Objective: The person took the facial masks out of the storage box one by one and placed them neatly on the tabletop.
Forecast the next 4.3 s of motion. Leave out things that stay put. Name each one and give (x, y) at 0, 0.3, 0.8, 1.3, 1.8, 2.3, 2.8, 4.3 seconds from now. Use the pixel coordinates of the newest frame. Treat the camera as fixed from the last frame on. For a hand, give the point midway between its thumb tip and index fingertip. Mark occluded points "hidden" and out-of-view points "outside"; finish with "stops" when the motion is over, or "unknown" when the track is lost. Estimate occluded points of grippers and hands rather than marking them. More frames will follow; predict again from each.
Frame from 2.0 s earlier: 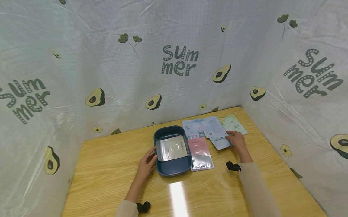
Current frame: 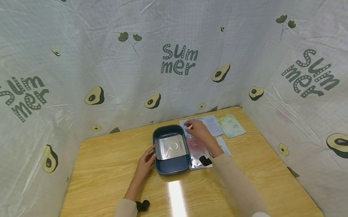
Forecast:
silver and beige mask packet: (171, 148) (171, 148) (170, 148) (170, 149) (170, 150) (171, 153) (172, 154) (176, 141)
right hand: (183, 128) (165, 135) (161, 143) (162, 144) (163, 143) (164, 149) (164, 149) (171, 131)

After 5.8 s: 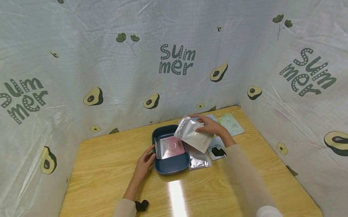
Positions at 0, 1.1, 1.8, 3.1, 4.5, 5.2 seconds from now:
silver and beige mask packet: (194, 134) (229, 136) (245, 143) (246, 146) (238, 135) (243, 138)
right hand: (190, 124) (228, 126) (245, 136) (246, 139) (241, 129) (245, 133)

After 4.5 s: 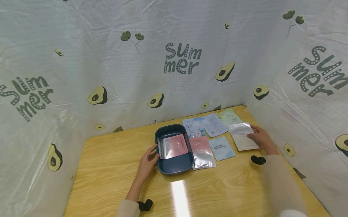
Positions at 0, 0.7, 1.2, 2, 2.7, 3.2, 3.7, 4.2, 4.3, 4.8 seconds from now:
right hand: (247, 130) (252, 134) (243, 128) (183, 123) (161, 139) (163, 145) (163, 145) (162, 144) (161, 143) (160, 141)

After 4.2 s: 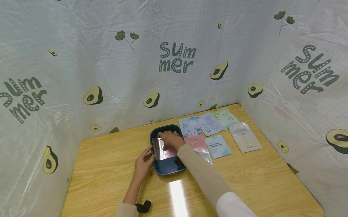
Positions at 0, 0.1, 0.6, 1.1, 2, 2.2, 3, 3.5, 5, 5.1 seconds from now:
silver and pink mask packet: (168, 148) (168, 148) (168, 148) (168, 142) (174, 128) (177, 127) (193, 128) (203, 129) (237, 149) (243, 153)
right hand: (158, 144) (158, 143) (157, 141) (158, 133) (167, 117) (171, 116) (189, 116) (201, 117) (237, 134) (242, 138)

